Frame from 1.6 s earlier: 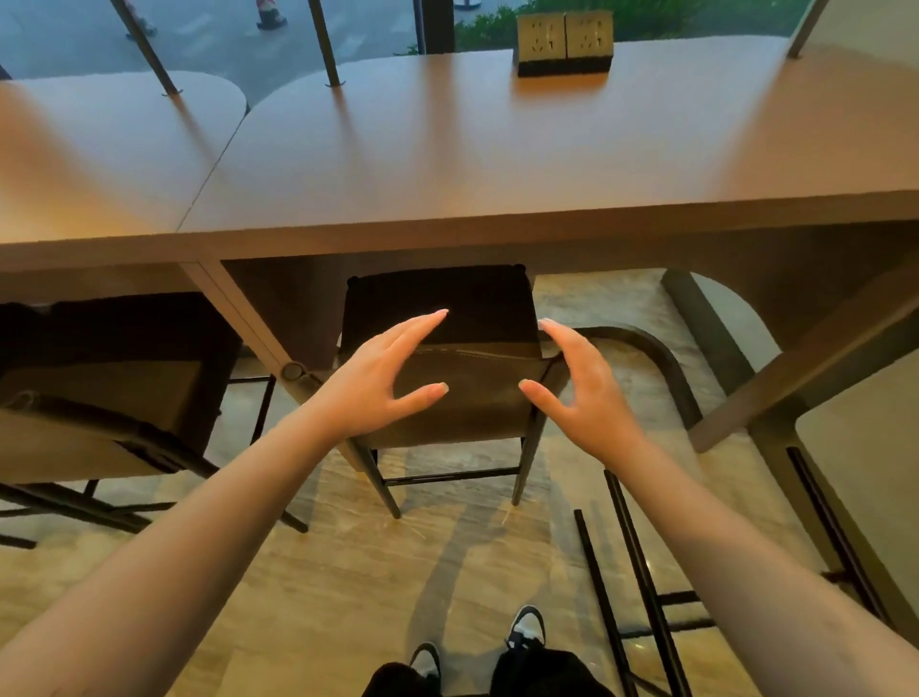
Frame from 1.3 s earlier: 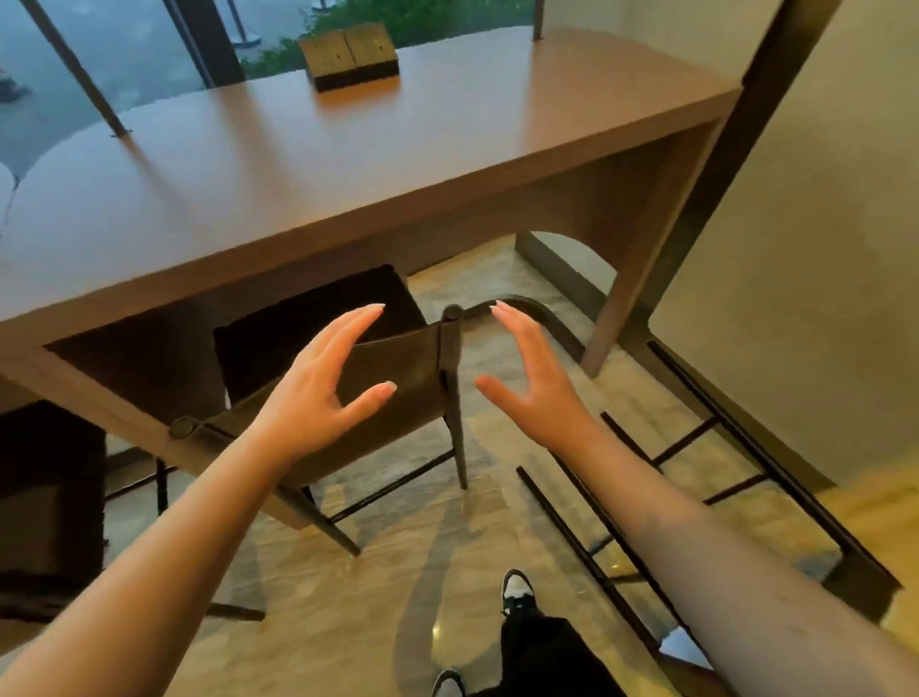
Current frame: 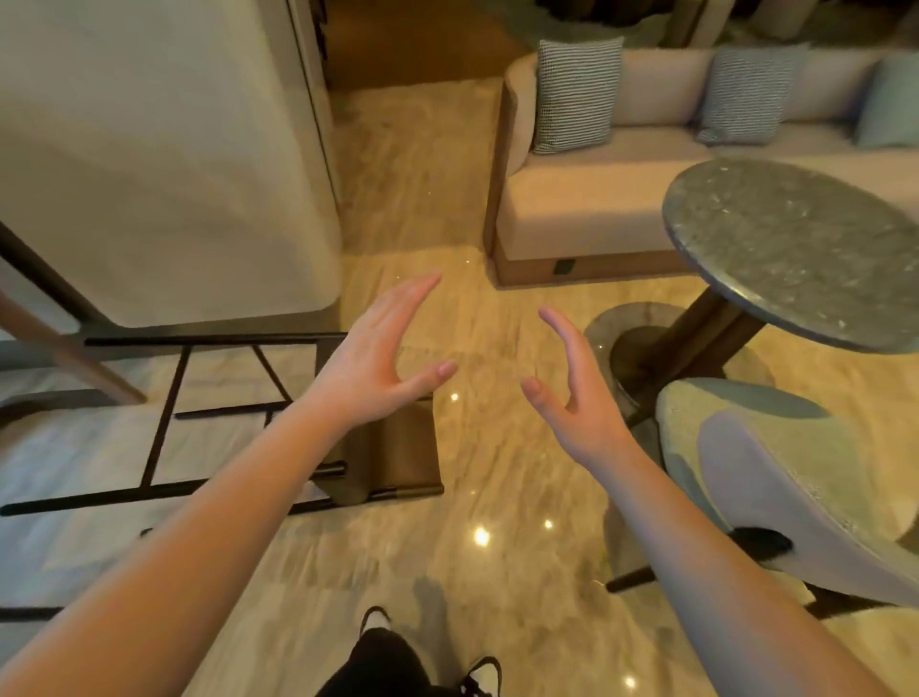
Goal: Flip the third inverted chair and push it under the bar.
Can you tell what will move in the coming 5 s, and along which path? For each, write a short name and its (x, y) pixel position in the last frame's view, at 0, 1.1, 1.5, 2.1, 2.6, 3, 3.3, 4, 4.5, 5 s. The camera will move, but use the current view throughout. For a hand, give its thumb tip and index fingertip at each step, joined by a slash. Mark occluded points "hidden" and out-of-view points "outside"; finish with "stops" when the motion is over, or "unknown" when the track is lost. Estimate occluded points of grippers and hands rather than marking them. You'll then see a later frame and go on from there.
brown leather bar chair: (309, 424) (309, 424) (309, 424) (309, 424) (309, 424) (309, 424) (309, 424) (357, 440) (355, 440) (350, 435)
left hand: (455, 356)/(436, 271) (343, 200)/(295, 172) (350, 223)/(295, 224) (399, 352)/(358, 357) (402, 403)/(375, 404) (408, 435)/(387, 433) (422, 445)/(398, 446) (436, 452)/(414, 451) (434, 450)/(411, 450) (430, 457)/(405, 449)
right hand: (522, 367)/(541, 308) (357, 190)/(343, 179) (351, 222)/(328, 223) (390, 328)/(370, 330) (398, 381)/(377, 378) (413, 416)/(392, 417) (427, 432)/(401, 432) (436, 438)/(410, 442) (434, 434)/(408, 433) (437, 427)/(404, 429)

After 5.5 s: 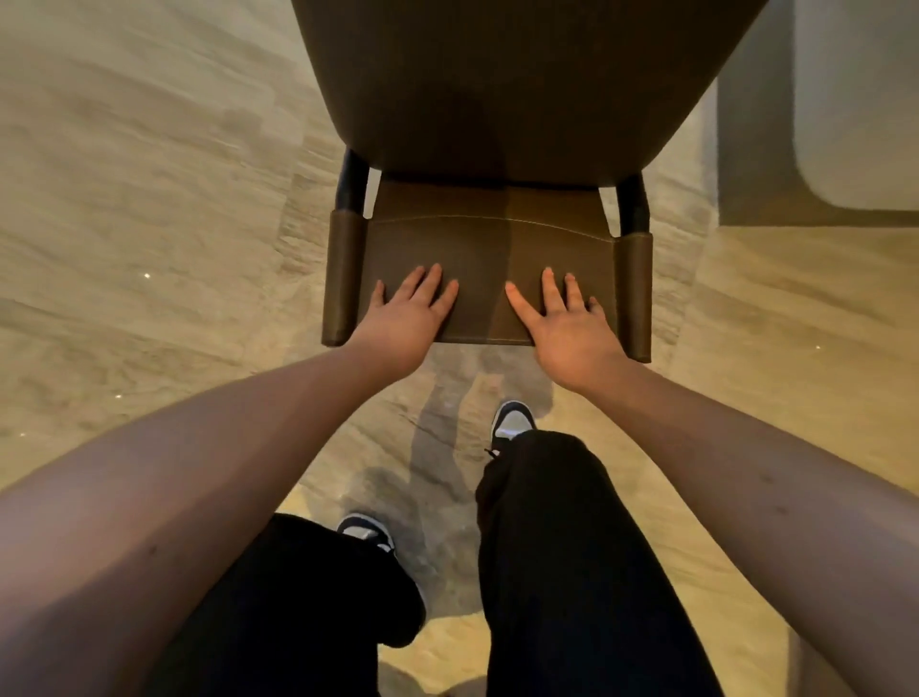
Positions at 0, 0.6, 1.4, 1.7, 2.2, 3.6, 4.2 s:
brown leather bar chair: (503, 122) outside outside outside outside outside outside
left hand: (413, 331)/(451, 274) (370, 112)/(452, 42) outside unknown
right hand: (541, 338)/(511, 275) (632, 133)/(571, 57) outside unknown

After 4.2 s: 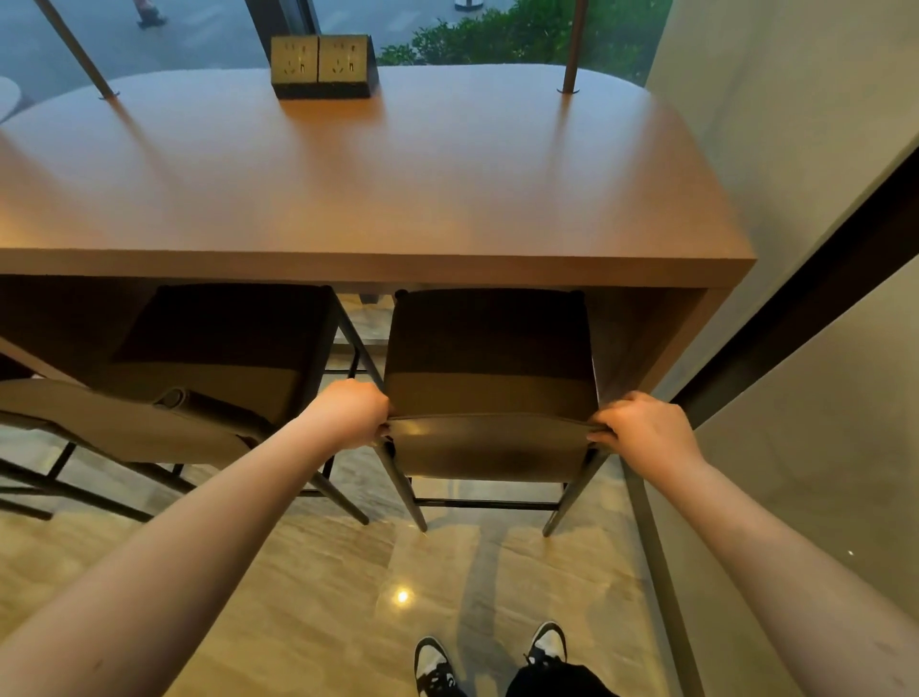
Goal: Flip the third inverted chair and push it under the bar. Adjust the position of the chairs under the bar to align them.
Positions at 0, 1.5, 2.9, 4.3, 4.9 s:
brown leather bar chair: (208, 385) (208, 385) (193, 377) stops
left hand: (380, 422)/(380, 422) (378, 403)/(374, 394) (207, 423)/(231, 385) (232, 399)/(240, 378) (232, 402)/(239, 379)
right hand: (586, 427)/(585, 412) (571, 393)/(575, 378) (309, 408)/(321, 359) (319, 396)/(321, 368) (319, 401)/(320, 375)

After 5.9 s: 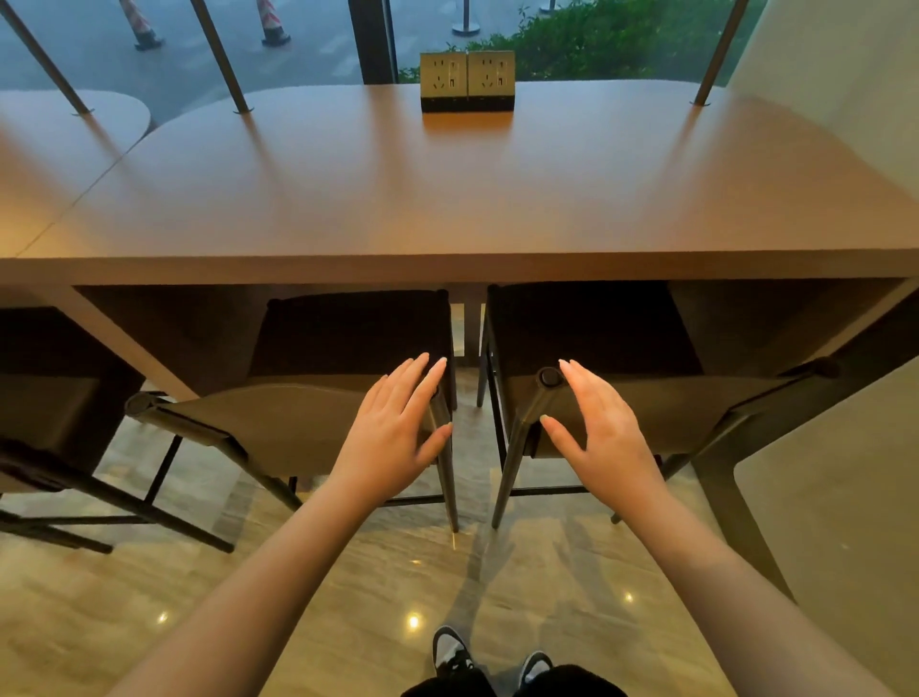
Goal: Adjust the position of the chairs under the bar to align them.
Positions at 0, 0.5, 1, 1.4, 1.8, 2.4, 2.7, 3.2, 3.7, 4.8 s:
left hand: (451, 425)/(439, 359) (493, 411)/(450, 319) (366, 540)/(300, 337) unknown
right hand: (543, 417)/(561, 362) (647, 412)/(656, 325) (674, 487)/(642, 329) outside/(241, 420) unknown

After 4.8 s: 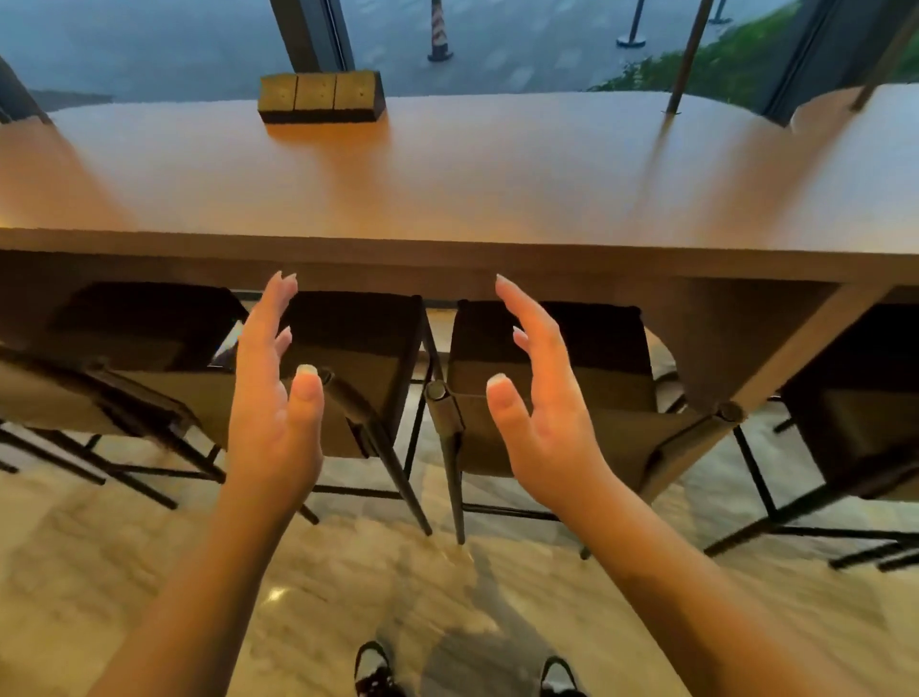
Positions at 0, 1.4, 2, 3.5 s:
brown leather bar chair: (342, 381) (278, 348) stops
left hand: (303, 354)/(279, 274) (337, 395)/(331, 372) (338, 392)/(332, 371) (346, 392)/(343, 366)
right hand: (494, 354)/(506, 278) (425, 421)/(427, 398) (417, 401)/(423, 386) (409, 392)/(412, 372)

